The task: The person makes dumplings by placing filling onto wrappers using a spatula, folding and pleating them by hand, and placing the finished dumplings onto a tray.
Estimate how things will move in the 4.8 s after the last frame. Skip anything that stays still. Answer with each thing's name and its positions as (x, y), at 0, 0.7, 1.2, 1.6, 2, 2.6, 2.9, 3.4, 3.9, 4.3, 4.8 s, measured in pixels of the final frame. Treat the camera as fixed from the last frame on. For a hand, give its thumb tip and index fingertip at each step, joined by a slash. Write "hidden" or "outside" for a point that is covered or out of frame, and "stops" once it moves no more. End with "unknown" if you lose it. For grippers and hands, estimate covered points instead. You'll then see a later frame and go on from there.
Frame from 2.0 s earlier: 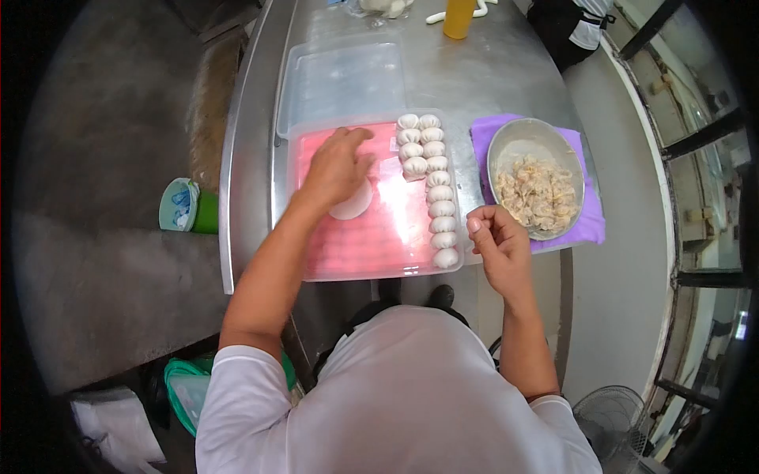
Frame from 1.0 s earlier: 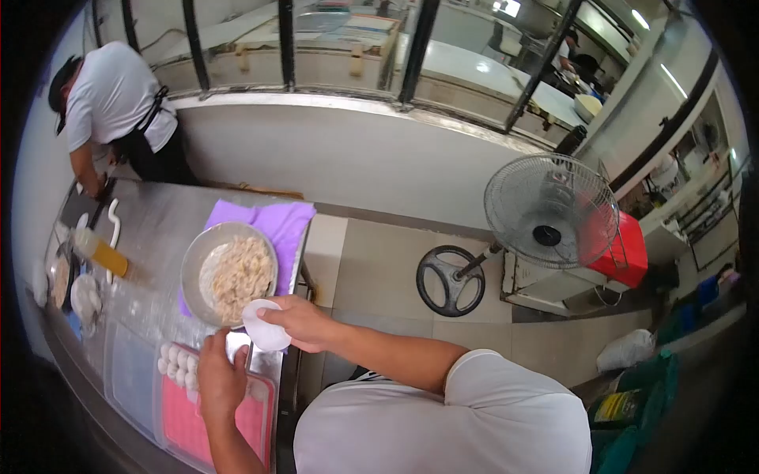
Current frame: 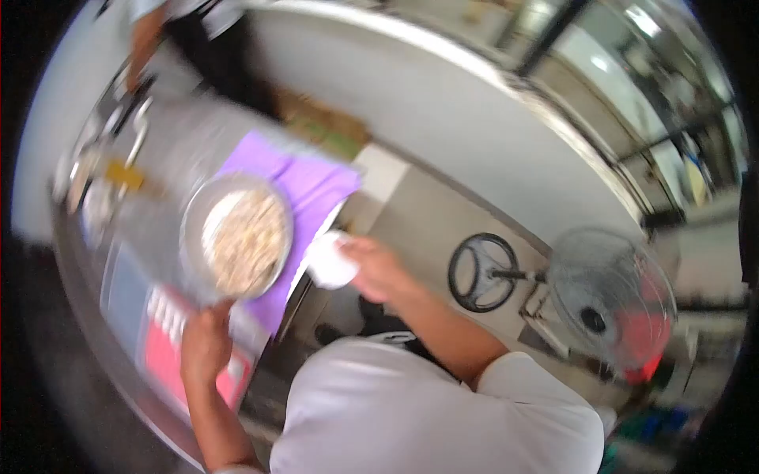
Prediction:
round white wrapper / pleated dumpling: (331, 260) (303, 260) (297, 262) (296, 262) (301, 263) (301, 264) (298, 263) (298, 259) (309, 263) (319, 257) (317, 262)
flat metal spatula: (247, 294) (265, 276) (268, 281) (277, 296) (265, 283) (266, 282) (270, 281) (276, 280) (288, 286) (268, 267) (288, 285)
left hand: (220, 321)/(230, 302) (241, 315)/(244, 290) (245, 328)/(247, 302) (259, 344)/(261, 317) (245, 327)/(245, 302) (244, 325)/(245, 302) (253, 333)/(255, 306) (258, 328)/(262, 303) (256, 335)/(260, 308) (243, 310)/(245, 289) (256, 343)/(260, 317)
right hand: (337, 242)/(323, 242) (303, 237)/(293, 245) (296, 239)/(287, 242) (295, 243)/(286, 247) (302, 244)/(292, 247) (301, 242)/(288, 248) (299, 241)/(286, 246) (299, 237)/(286, 242) (313, 232)/(297, 246) (321, 235)/(308, 243) (321, 235)/(305, 243)

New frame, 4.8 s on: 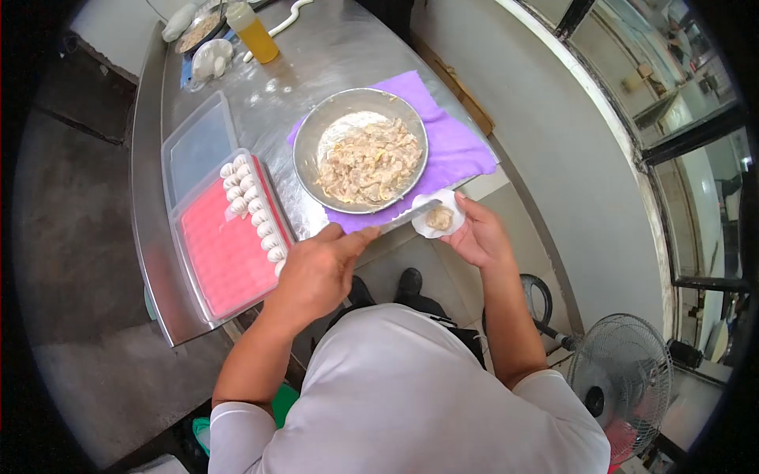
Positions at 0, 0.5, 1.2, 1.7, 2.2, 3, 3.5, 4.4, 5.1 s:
round white wrapper / pleated dumpling: (438, 214) (412, 221) (332, 238) (243, 342) (201, 372) (187, 384) (188, 388) (188, 390) (197, 391)
flat metal spatula: (402, 219) (350, 206) (329, 217) stops
left hand: (348, 255)/(372, 233) (328, 222)/(330, 203) (324, 266)/(327, 223) (269, 355)/(237, 320) (216, 386)/(188, 363) (199, 399)/(176, 381) (192, 404)/(175, 382) (186, 400)/(178, 385) (188, 392)/(181, 386)
right hand: (459, 193)/(438, 192) (432, 205)/(411, 201) (362, 262)/(356, 215) (262, 354)/(242, 300) (210, 379)/(199, 368) (194, 395)/(180, 387) (192, 398)/(184, 393) (186, 400)/(181, 394) (193, 393)/(187, 386)

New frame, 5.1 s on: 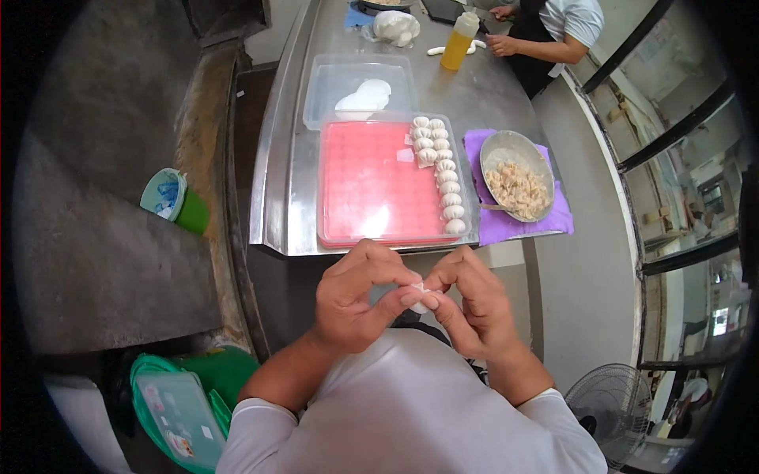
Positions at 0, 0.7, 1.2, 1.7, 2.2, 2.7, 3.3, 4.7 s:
round white wrapper / pleated dumpling: (420, 297) (458, 241) (446, 194) (435, 167) (430, 166) stops
stack of white dumpling wrappers: (363, 101) (363, 101) (363, 101) (363, 101) (363, 101) (363, 101) (366, 100) (418, 153)
left hand: (415, 293)/(414, 280) (457, 240)/(456, 220) (454, 203)/(442, 181) (430, 169)/(437, 157) (431, 175)/(422, 150) (413, 144)/(413, 121) (350, 102)/(343, 98) (434, 158)/(422, 138)
right hand: (428, 295)/(431, 281) (480, 239)/(476, 239) (496, 217)/(490, 223) (508, 234)/(507, 237) (510, 230)/(509, 232) (489, 185)/(487, 187) (478, 186)/(478, 188) (459, 145)/(440, 149)

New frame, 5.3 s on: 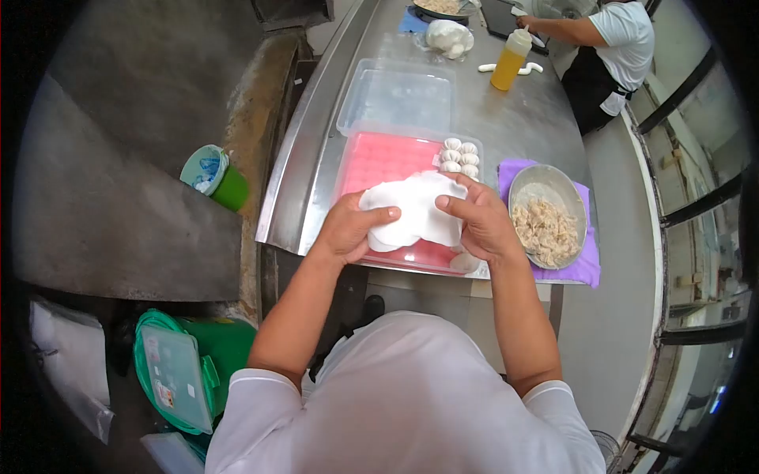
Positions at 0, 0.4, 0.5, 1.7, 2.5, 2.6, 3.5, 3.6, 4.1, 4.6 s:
stack of white dumpling wrappers: (410, 211) (376, 207) (379, 214) (384, 229) stops
left hand: (398, 211)/(406, 195) (379, 204)/(383, 189) (383, 211)/(388, 198) (386, 229)/(392, 213) (384, 236)/(394, 228) (384, 235)/(393, 227) (384, 227)/(393, 221) stops
right hand: (442, 198)/(430, 182) (424, 208)/(431, 199) (402, 223)/(414, 215) (408, 237)/(416, 228) (398, 235)/(402, 235) (400, 234)/(402, 234) (393, 236)/(402, 241) (396, 233)/(402, 239) (394, 236)/(405, 240) (398, 232)/(408, 230)

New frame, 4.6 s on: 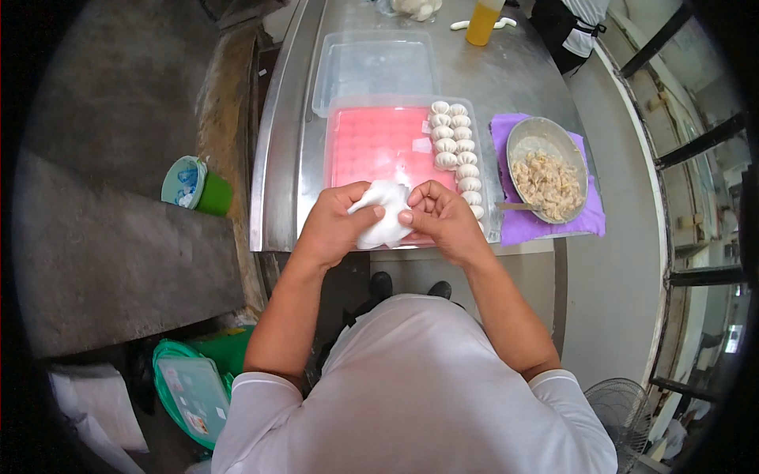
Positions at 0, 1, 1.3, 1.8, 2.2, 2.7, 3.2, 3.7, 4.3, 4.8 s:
stack of white dumpling wrappers: (383, 213) (372, 186) (370, 171) (366, 187) stops
single white dumpling wrapper: hidden (438, 194) (482, 197) (543, 229) (573, 243) (592, 247) (587, 243) stops
left hand: (384, 210)/(392, 200) (350, 181)/(357, 162) (357, 169)/(362, 150) (528, 226)/(527, 207) (573, 237)/(568, 231) (580, 237)/(577, 231) (576, 226)/(575, 222) (577, 223)/(576, 221) (591, 258)/(591, 243) (575, 247)/(568, 240)
right hand: (403, 213)/(413, 209) (465, 194)/(461, 183) (511, 193)/(505, 185) (563, 217)/(555, 208) (588, 231)/(585, 225) (601, 231)/(593, 228) (596, 224)/(589, 221) (592, 219)/(586, 217) (593, 228)/(575, 223) (599, 240)/(588, 224)

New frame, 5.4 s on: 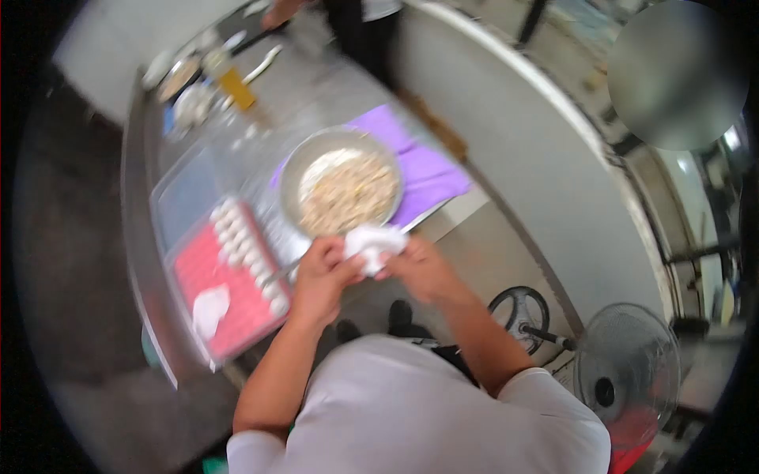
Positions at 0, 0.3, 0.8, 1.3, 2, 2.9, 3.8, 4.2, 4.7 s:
flat metal spatula: hidden hidden hidden (330, 239) (332, 225) (358, 248) (340, 242) (333, 243) (340, 245)
single white dumpling wrapper: (375, 245) (380, 239) (392, 265) (387, 256) (396, 246) (399, 234) (396, 249) (393, 245) (388, 243)
left hand: (360, 258)/(348, 243) (363, 246)/(353, 236) (395, 255)/(392, 230) (320, 255)/(315, 221) (299, 255)/(317, 229) (326, 285)/(340, 260) (306, 268)/(325, 243) (299, 271)/(315, 250) (307, 277)/(326, 252)
right hand: (378, 257)/(365, 246) (381, 254)/(370, 237) (443, 257)/(364, 252) (397, 243)/(376, 238) (411, 225)/(393, 231) (416, 212)/(398, 215) (408, 224)/(393, 231) (407, 223)/(389, 229) (400, 221)/(383, 225)

